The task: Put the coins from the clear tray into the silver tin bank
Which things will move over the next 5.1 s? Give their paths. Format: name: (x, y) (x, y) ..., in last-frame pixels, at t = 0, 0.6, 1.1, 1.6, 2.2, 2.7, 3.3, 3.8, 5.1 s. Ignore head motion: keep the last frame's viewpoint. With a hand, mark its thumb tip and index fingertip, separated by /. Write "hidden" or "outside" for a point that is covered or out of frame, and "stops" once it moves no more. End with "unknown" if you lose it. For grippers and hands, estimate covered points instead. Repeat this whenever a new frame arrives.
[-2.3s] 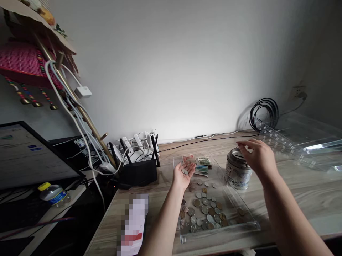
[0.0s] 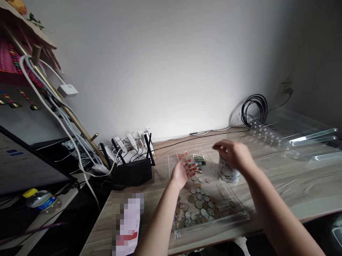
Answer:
folded red banknote: (183, 156) (183, 156) (183, 156) (180, 159) (180, 167) (176, 171) (169, 179) stops
folded teal banknote: (199, 164) (199, 164) (190, 159) (192, 157) (191, 157) (194, 164) (198, 174) stops
folded olive banknote: (199, 157) (199, 157) (199, 157) (199, 157) (199, 157) (199, 157) (186, 151) (185, 152) hidden
left hand: (183, 158)/(192, 161) (166, 161)/(170, 159) (171, 162)/(172, 161) (172, 162)/(174, 161) (171, 162)/(174, 160) (183, 171)/(184, 173) (175, 163)/(179, 162) (178, 163)/(181, 162) (170, 162)/(173, 161)
right hand: (217, 149)/(215, 148) (214, 165)/(207, 164) (193, 173)/(191, 173) (193, 169)/(193, 168) (191, 171)/(190, 171) (191, 162)/(191, 162) (189, 159)/(188, 157) (190, 162)/(191, 162) (183, 164)/(183, 162)

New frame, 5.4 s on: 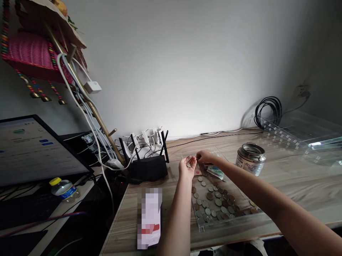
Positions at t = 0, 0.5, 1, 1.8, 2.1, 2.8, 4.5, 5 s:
handful of coins: (189, 165) (188, 165) (186, 165) hidden hidden (205, 176) (207, 172) hidden
right hand: (198, 161)/(197, 159) (197, 160)/(195, 156) (194, 162)/(193, 160) (193, 157)/(193, 157) (203, 162)/(202, 161) (254, 149)/(248, 149) (215, 174)/(213, 174) (242, 150)/(239, 150)

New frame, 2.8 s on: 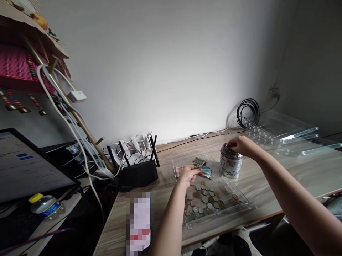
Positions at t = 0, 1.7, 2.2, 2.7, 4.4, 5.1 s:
left hand: (202, 168)/(201, 171) (192, 160)/(202, 163) (197, 169)/(199, 167) (188, 160)/(195, 161) (195, 168)/(197, 171) (204, 202)/(205, 201)
right hand: (232, 147)/(227, 148) (199, 173)/(198, 173) (220, 149)/(218, 150) (222, 148)/(220, 147) (199, 195)/(194, 190) (214, 205)/(211, 208)

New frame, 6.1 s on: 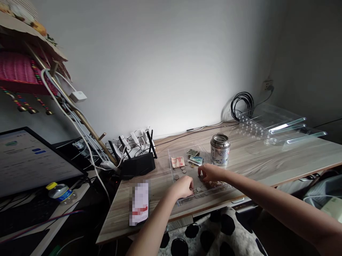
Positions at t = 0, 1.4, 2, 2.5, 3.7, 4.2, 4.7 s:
handful of coins: hidden hidden (187, 171) (189, 159) (186, 164) stops
left hand: (192, 194)/(193, 190) (184, 199)/(188, 198) (186, 163)/(187, 165) (189, 155)/(190, 155) (190, 158)/(193, 156) (190, 158)/(192, 157) (189, 158)/(190, 158)
right hand: (206, 181)/(200, 176) (205, 193)/(196, 190) (202, 189)/(201, 188) (191, 156)/(188, 153) (194, 154)/(194, 155) (193, 156)/(192, 157) (218, 138)/(218, 137)

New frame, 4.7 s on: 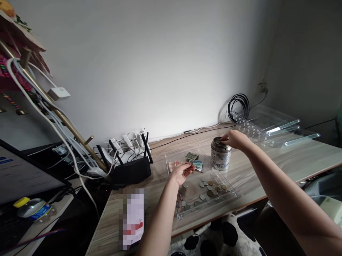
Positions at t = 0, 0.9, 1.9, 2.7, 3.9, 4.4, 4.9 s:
left hand: (190, 164)/(191, 164) (188, 166)/(191, 161) (186, 163)/(191, 162) (187, 164)/(190, 163) (188, 161)/(192, 162) (186, 171)/(187, 171) (174, 177)/(175, 174)
right hand: (222, 141)/(220, 140) (219, 141)/(219, 142) (221, 140)/(221, 140) (193, 166)/(191, 167) (224, 141)/(222, 140) (204, 190)/(198, 184) (189, 195)/(188, 196)

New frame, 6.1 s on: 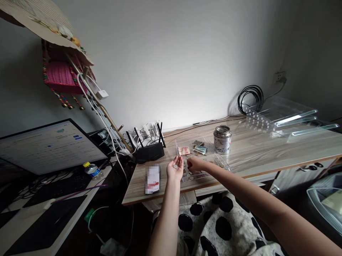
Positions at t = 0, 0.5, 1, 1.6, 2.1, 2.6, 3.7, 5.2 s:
handful of coins: (176, 166) (178, 166) (183, 166) (185, 164) (190, 162) stops
left hand: (175, 160)/(176, 156) (176, 160)/(178, 156) (182, 160)/(182, 162) (183, 159)/(183, 158) (191, 158)/(190, 154) (191, 159)/(190, 155) stops
right hand: (192, 170)/(189, 167) (194, 175)/(193, 176) (192, 157)/(192, 156) (201, 173)/(198, 172) (199, 147)/(198, 147) (224, 129)/(222, 129) (220, 126)/(220, 127) (225, 126)/(223, 126)

